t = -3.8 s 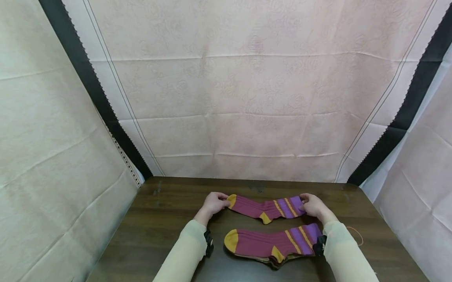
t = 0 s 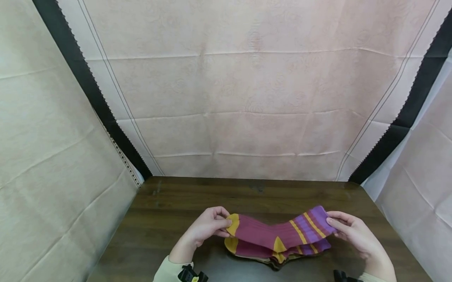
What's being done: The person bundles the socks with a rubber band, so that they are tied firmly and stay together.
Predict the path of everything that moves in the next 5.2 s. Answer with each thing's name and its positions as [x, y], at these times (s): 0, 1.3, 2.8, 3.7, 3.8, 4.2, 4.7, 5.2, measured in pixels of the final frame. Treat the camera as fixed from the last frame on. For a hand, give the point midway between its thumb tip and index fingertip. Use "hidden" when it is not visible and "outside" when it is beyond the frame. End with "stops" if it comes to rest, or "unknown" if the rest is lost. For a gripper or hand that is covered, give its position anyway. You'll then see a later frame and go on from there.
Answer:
maroon sock with purple and yellow stripes: [278, 234] [276, 243] [256, 228] [247, 226] stops
stack of socks: [275, 258] [275, 258] [256, 234] [253, 234] [253, 234] [252, 233] [251, 232] [249, 229]
left hand: [231, 222] [230, 239] [215, 220] [285, 238] [284, 238] [282, 235] [282, 234] [279, 229]
right hand: [323, 218] [318, 233] [295, 222] [295, 220] [296, 220] [296, 220] [300, 219] [337, 225]

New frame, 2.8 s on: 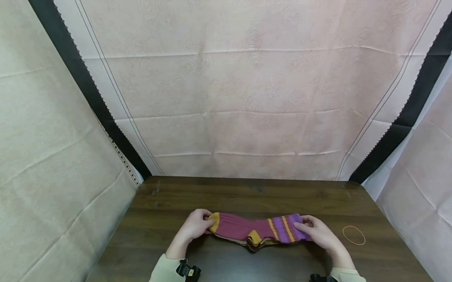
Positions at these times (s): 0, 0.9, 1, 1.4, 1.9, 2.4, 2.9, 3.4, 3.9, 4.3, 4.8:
maroon sock with purple and yellow stripes: [256, 228] [246, 226] stops
stack of socks: [256, 236] [252, 235] [253, 235] [251, 234] [251, 233] [248, 230] stops
orange rubber band: [354, 235] [354, 235] [354, 235] [354, 235] [354, 235] [351, 234] [349, 234] [341, 227] [327, 234] [318, 230] [307, 223]
left hand: [214, 220] [285, 238] [284, 238] [282, 235] [282, 234] [279, 229] stops
right hand: [295, 222] [296, 220] [296, 220] [296, 220] [300, 218] [337, 225] [345, 240] [338, 225] [324, 223] [312, 226] [299, 221]

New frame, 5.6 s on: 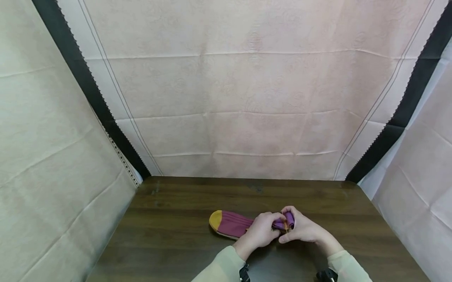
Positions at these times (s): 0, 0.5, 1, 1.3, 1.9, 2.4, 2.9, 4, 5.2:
maroon sock with purple and yellow stripes: [245, 223] [238, 222] [237, 221] [237, 221] [238, 220] [237, 220] [234, 223] [243, 222] [240, 219]
stack of socks: [247, 226] [262, 235] [260, 234] [260, 235] [261, 236] [261, 231] [260, 228] [273, 228] [268, 235]
orange rubber band: [287, 224] [280, 221] [272, 225] [275, 226] [274, 227] [278, 218] [281, 215] [286, 228] [286, 232]
left hand: [281, 227] [271, 214] [267, 211] [270, 216] [271, 216] [265, 208] [260, 203] [282, 234] [272, 229]
right hand: [280, 225] [285, 220] [271, 235] [273, 228] [272, 229] [280, 226] [289, 212] [289, 226] [285, 226]

